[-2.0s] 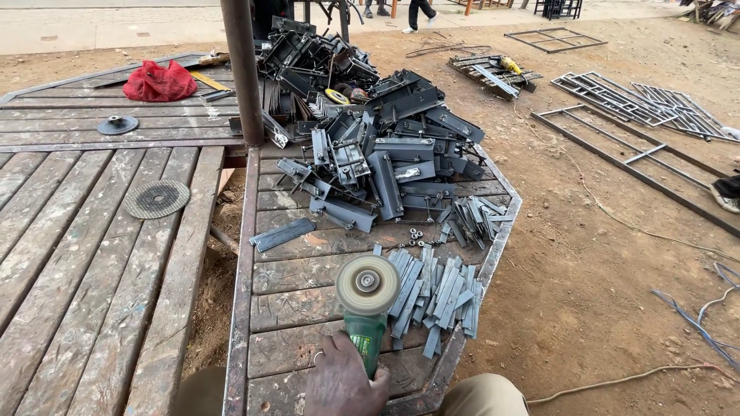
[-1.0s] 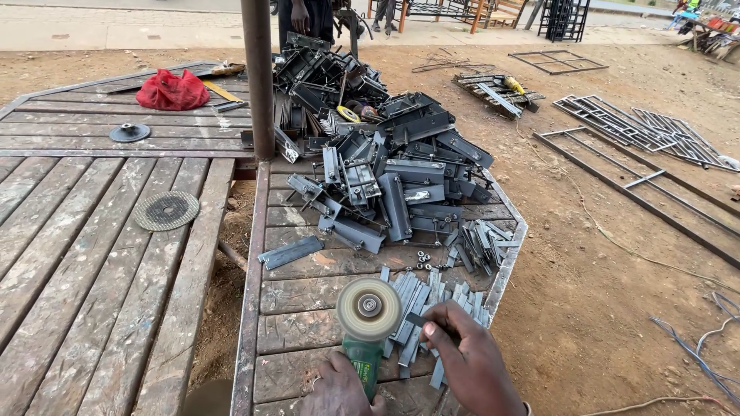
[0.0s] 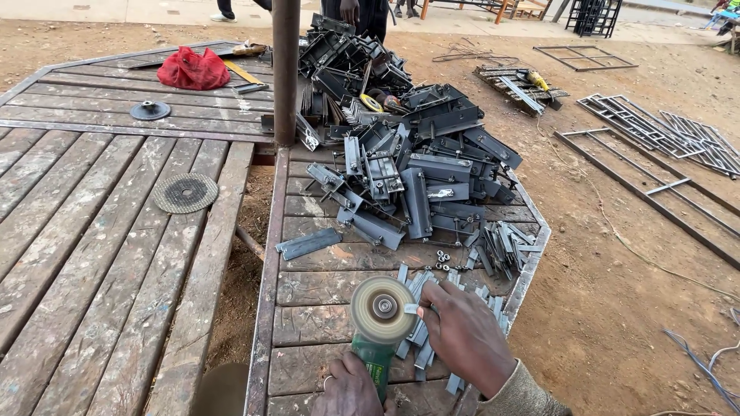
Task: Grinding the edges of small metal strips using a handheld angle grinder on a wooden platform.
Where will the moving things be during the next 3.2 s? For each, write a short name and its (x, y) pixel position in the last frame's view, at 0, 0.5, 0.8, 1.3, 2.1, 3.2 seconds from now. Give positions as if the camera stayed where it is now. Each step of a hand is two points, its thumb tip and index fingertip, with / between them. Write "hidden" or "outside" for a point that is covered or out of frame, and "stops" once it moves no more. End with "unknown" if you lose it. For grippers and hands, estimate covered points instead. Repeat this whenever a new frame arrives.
small flat metal strip: (421, 311) (424, 344) (436, 313) (422, 317) (416, 309) (422, 308)
left hand: (389, 404)/(350, 366) (387, 401)/(347, 361) (395, 403)/(345, 357) (351, 355)/(352, 371) (348, 357)/(350, 367) (391, 403)/(347, 359)
right hand: (422, 314)/(426, 315) (425, 345)/(432, 349) (439, 316)/(440, 323) (425, 315)/(429, 326) (421, 311)/(430, 318) (425, 310)/(441, 327)

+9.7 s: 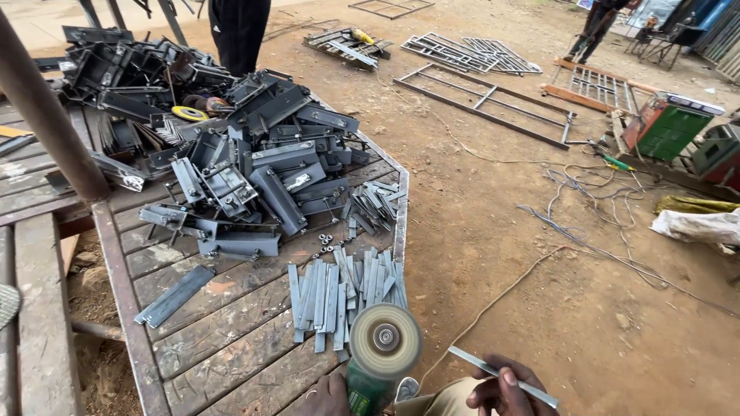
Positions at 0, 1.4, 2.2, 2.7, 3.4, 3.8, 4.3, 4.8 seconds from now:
small flat metal strip: (503, 377) (435, 362) (425, 355) (425, 347) (427, 353) (425, 343) (402, 384) (402, 367)
left hand: (336, 384)/(336, 392) outside/(325, 372) (331, 373)/(325, 371) (332, 371)/(328, 384) (343, 368)/(329, 385) (332, 371)/(328, 387) (337, 374)/(328, 384) (337, 377)/(327, 382)
right hand: (506, 373)/(489, 358) (433, 359)/(418, 351) (413, 348)/(405, 336) (413, 343)/(408, 334) (417, 344)/(405, 339) (410, 340)/(405, 320) (395, 377)/(388, 361) (405, 365)/(389, 346)

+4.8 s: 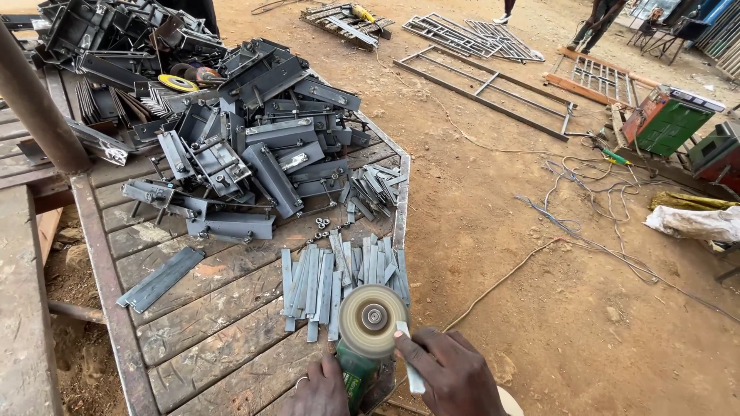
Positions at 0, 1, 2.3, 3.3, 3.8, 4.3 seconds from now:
green angle grinder: (368, 342) (370, 344) (373, 343) hidden hidden (383, 356)
small flat metal strip: (409, 357) (440, 304) (430, 304) (203, 254) (161, 278) (165, 281)
left hand: (335, 364)/(326, 369) outside/(328, 364) (342, 363)/(332, 373) unknown
right hand: (413, 356)/(397, 336) (431, 300)/(426, 299) (431, 298)/(422, 300) (203, 256)/(202, 251) (169, 274)/(177, 273) (208, 268)/(208, 277)

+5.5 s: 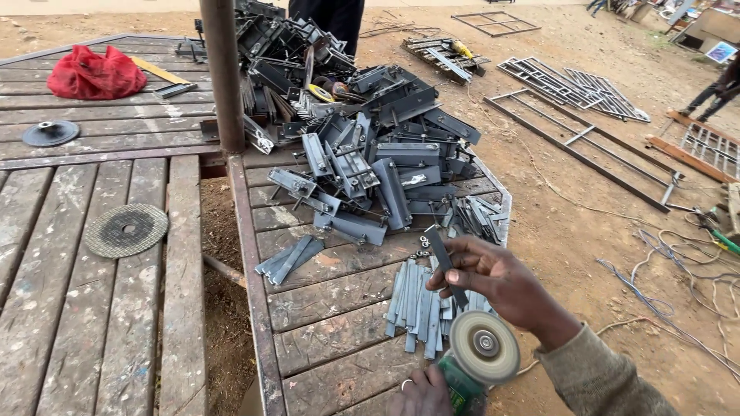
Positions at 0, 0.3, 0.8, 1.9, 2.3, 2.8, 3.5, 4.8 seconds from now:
small flat metal strip: (446, 267) (519, 320) (546, 349) (558, 400) (554, 382) (547, 359) (539, 377) (546, 377)
left hand: (429, 378)/(431, 384) outside/(428, 380) outside/(434, 386) stops
right hand: (447, 277)/(432, 253) (514, 317)/(506, 323) (557, 370)/(542, 343) outside/(556, 406) (558, 382)/(563, 394) (541, 361)/(546, 361) (544, 391)/(553, 394) (534, 386)/(543, 377)

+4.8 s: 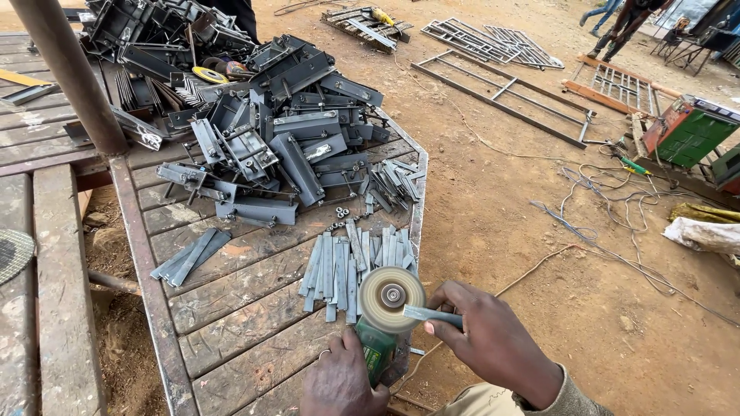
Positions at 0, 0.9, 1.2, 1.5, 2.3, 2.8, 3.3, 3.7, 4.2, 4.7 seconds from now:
small flat metal strip: (437, 315) (430, 302) (430, 288) (427, 295) (468, 290) (416, 350) (471, 320) (457, 303) (472, 305) (466, 299)
right hand: (427, 326)/(435, 316) (436, 300)/(447, 311) (446, 300)/(440, 301) (453, 319)/(431, 294) (459, 293)/(467, 294) (409, 356)/(407, 350) (464, 315)/(463, 311) (452, 296)/(451, 293) (469, 297)/(468, 298) (467, 292)/(467, 297)

